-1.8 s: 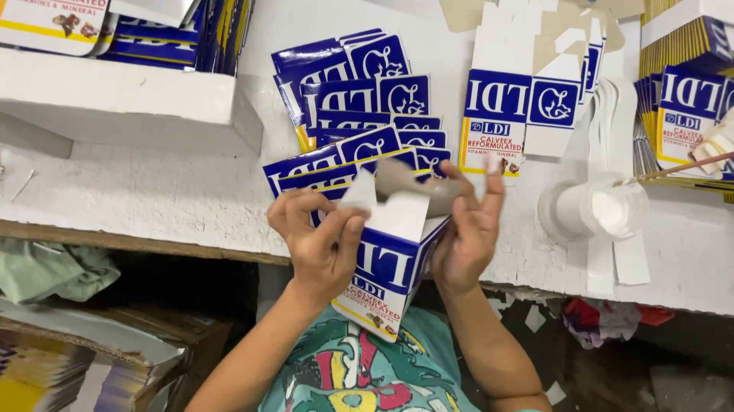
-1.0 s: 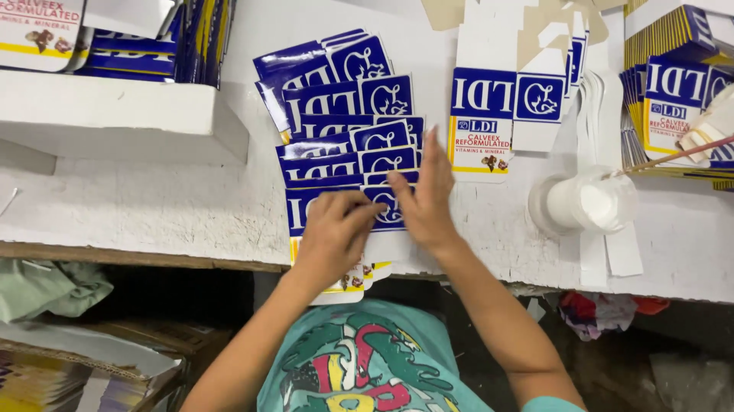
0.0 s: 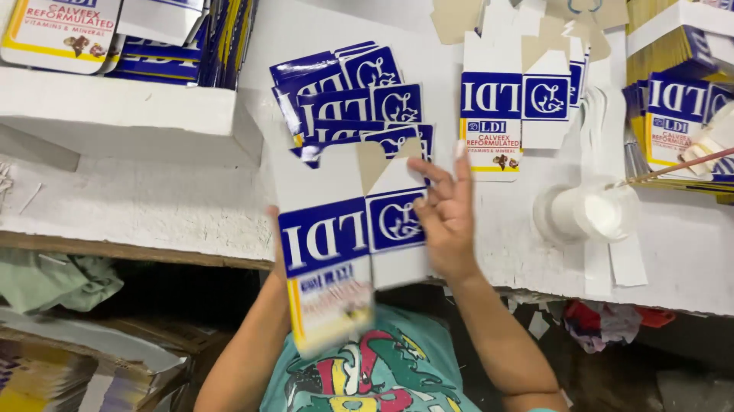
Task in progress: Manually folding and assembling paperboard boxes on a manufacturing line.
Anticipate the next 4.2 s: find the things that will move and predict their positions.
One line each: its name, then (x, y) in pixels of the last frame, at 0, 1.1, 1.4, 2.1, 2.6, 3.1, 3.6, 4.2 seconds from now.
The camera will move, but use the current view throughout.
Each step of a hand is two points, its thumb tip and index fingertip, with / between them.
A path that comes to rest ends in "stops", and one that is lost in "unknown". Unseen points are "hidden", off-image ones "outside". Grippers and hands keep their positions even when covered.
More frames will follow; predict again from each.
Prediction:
blue and white LDI carton: (353, 235) (380, 221) (370, 225) (371, 225) (369, 225) (369, 223) (367, 221) (374, 259)
left hand: (340, 225)/(341, 187) (352, 216)/(324, 175) (363, 237)/(331, 185) (361, 238)/(330, 189) (360, 237)/(323, 190) (363, 235)/(322, 189) (360, 232)/(315, 191) (348, 225)/(344, 213)
right hand: (418, 202)/(464, 144) (418, 205)/(452, 154) (550, 212)/(597, 183) (562, 233)/(593, 215) (467, 208)/(481, 176) (381, 214)/(374, 182) (429, 196)/(431, 163) (448, 208)/(468, 172)

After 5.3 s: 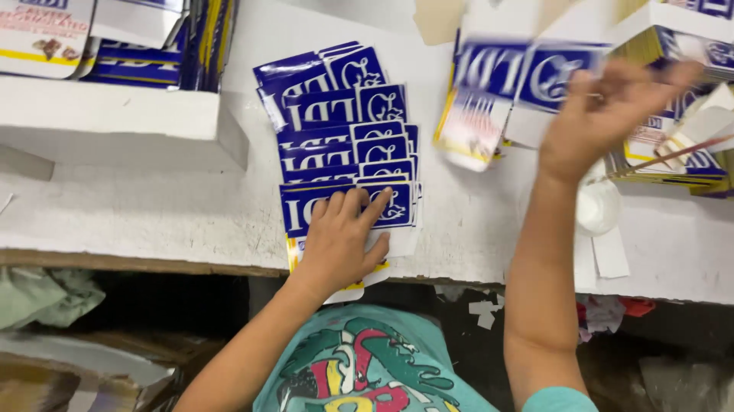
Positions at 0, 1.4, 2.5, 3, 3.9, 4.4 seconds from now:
blue and white LDI carton: (522, 80) (367, 212) (360, 243) (354, 225) hidden hidden
blue and white LDI carton: hidden (508, 91) (508, 91) (509, 98) (344, 236) (354, 218)
left hand: (385, 237)/(388, 190) (363, 224)/(315, 172) (327, 206)/(317, 211) (372, 226)/(391, 196) (288, 221)/(299, 172) (314, 205)/(288, 171)
right hand: (575, 81)/(682, 61) (410, 187)/(417, 153) (420, 201)/(438, 154) (491, 97)/(574, 66) (403, 205)/(453, 140) (392, 204)/(438, 134)

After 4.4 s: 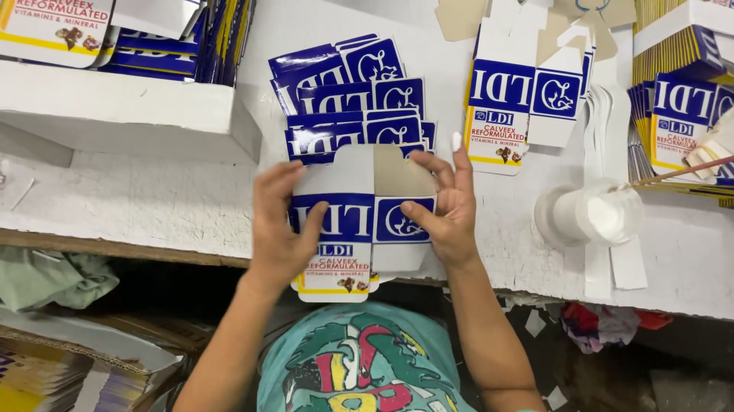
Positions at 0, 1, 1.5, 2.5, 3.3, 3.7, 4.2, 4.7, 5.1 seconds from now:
blue and white LDI carton: (365, 220) (368, 214) (367, 219) (369, 247) (362, 232) stops
left hand: (325, 205)/(300, 170) (367, 228)/(324, 177) (361, 227)/(316, 178) (335, 211)/(331, 215) (377, 215)/(354, 168) (375, 213)/(351, 167) (376, 212)/(353, 164) (372, 210)/(350, 165) (366, 207)/(354, 163)
right hand: (402, 206)/(451, 137) (452, 186)/(434, 176) (348, 198)/(333, 165) (441, 200)/(468, 151) (524, 328)/(522, 308) (493, 337)/(542, 309) (505, 333)/(540, 297) (534, 333)/(541, 310) (441, 297)/(489, 255)

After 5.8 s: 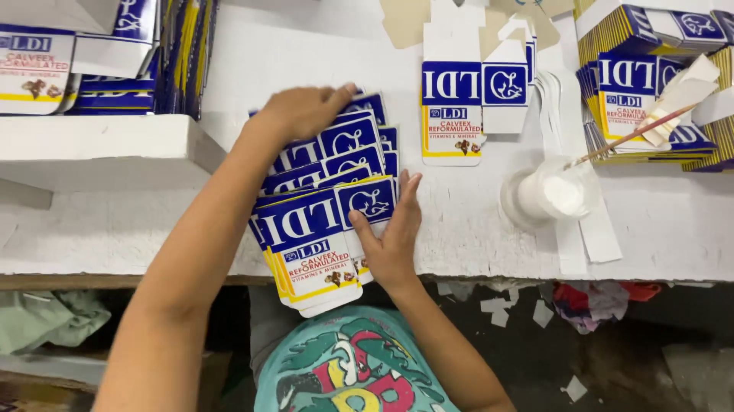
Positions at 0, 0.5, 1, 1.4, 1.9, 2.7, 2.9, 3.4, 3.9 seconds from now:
blue and white LDI carton: (327, 235) (328, 253) (330, 252) (334, 240) (331, 273) hidden hidden hidden hidden
stack of folded LDI cartons: (327, 189) (326, 224) (324, 235) (329, 230) (330, 256) (281, 146) (309, 161) (172, 169) (184, 168)
left hand: (352, 90)/(333, 101) (316, 252)/(314, 149) (344, 234)/(315, 174) (337, 223)/(319, 145) (319, 269)/(328, 208) (297, 196)/(202, 125) (306, 210)/(226, 133) (206, 212)/(102, 179) (254, 239)/(229, 207)
right hand: (354, 212)/(417, 173) (352, 235)/(415, 185) (323, 177)/(312, 137) (384, 152)/(395, 112) (438, 184)/(398, 161) (379, 111)/(384, 72) (372, 127)/(393, 88) (255, 120)/(259, 82) (238, 130)/(264, 80)

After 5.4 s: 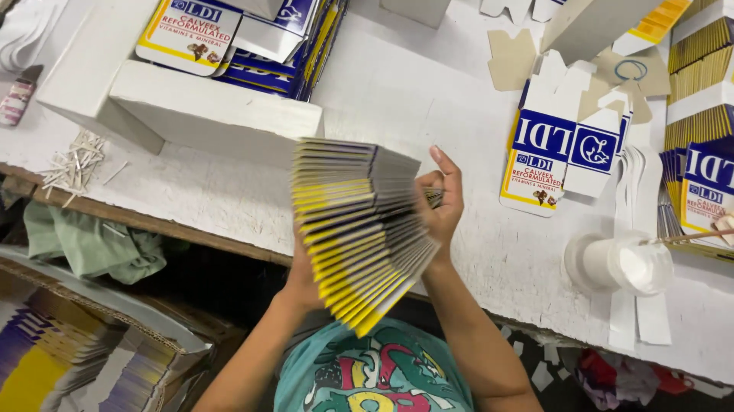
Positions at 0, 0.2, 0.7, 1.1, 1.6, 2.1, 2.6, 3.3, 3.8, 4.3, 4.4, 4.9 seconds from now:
stack of folded LDI cartons: (360, 227) (378, 200) (450, 157) (440, 191) (402, 149) (421, 239) (421, 202) (418, 201) (457, 174) (467, 176) (473, 177) (495, 182)
left hand: (367, 274)/(366, 229) (376, 255)/(330, 184) (405, 216)/(407, 152) (404, 230)/(410, 163) (416, 190)/(369, 129) (385, 216)/(385, 183) (418, 249)/(403, 186) (421, 241)/(375, 176) (346, 187)/(357, 149) (360, 192)/(369, 158) (364, 195)/(373, 162) (390, 210)/(389, 172)
right hand: (410, 183)/(433, 154) (438, 183)/(448, 161) (431, 173)/(428, 118) (430, 178)/(434, 138) (414, 216)/(459, 110) (462, 207)/(416, 170) (509, 205)/(519, 176) (482, 199)/(488, 181) (496, 167)/(499, 153) (481, 207)/(485, 195) (482, 216)/(487, 204) (496, 235)/(503, 223)

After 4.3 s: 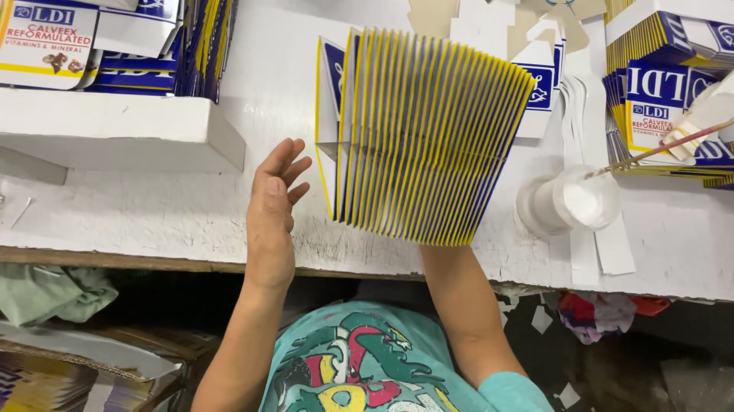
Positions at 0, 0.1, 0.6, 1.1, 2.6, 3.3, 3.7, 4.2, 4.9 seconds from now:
stack of folded LDI cartons: (419, 140) (426, 139) (449, 141) (440, 149) (453, 149) (437, 140) (404, 167) (355, 134) (345, 191)
left hand: (271, 184)/(288, 143) (277, 187)/(293, 147) (313, 197)/(313, 155) (381, 216)/(332, 134) (322, 169)/(345, 187) (314, 152)/(309, 137) (424, 262)/(326, 163) (365, 185)/(288, 127) (351, 188)/(339, 162)
right hand: (438, 170)/(441, 157) (442, 179)/(446, 165) (459, 196)/(465, 182) (461, 198)/(468, 183) (458, 212)/(471, 197) (457, 131)/(479, 111) (437, 121)/(461, 99) (419, 135)/(436, 117) (365, 136)/(366, 98)

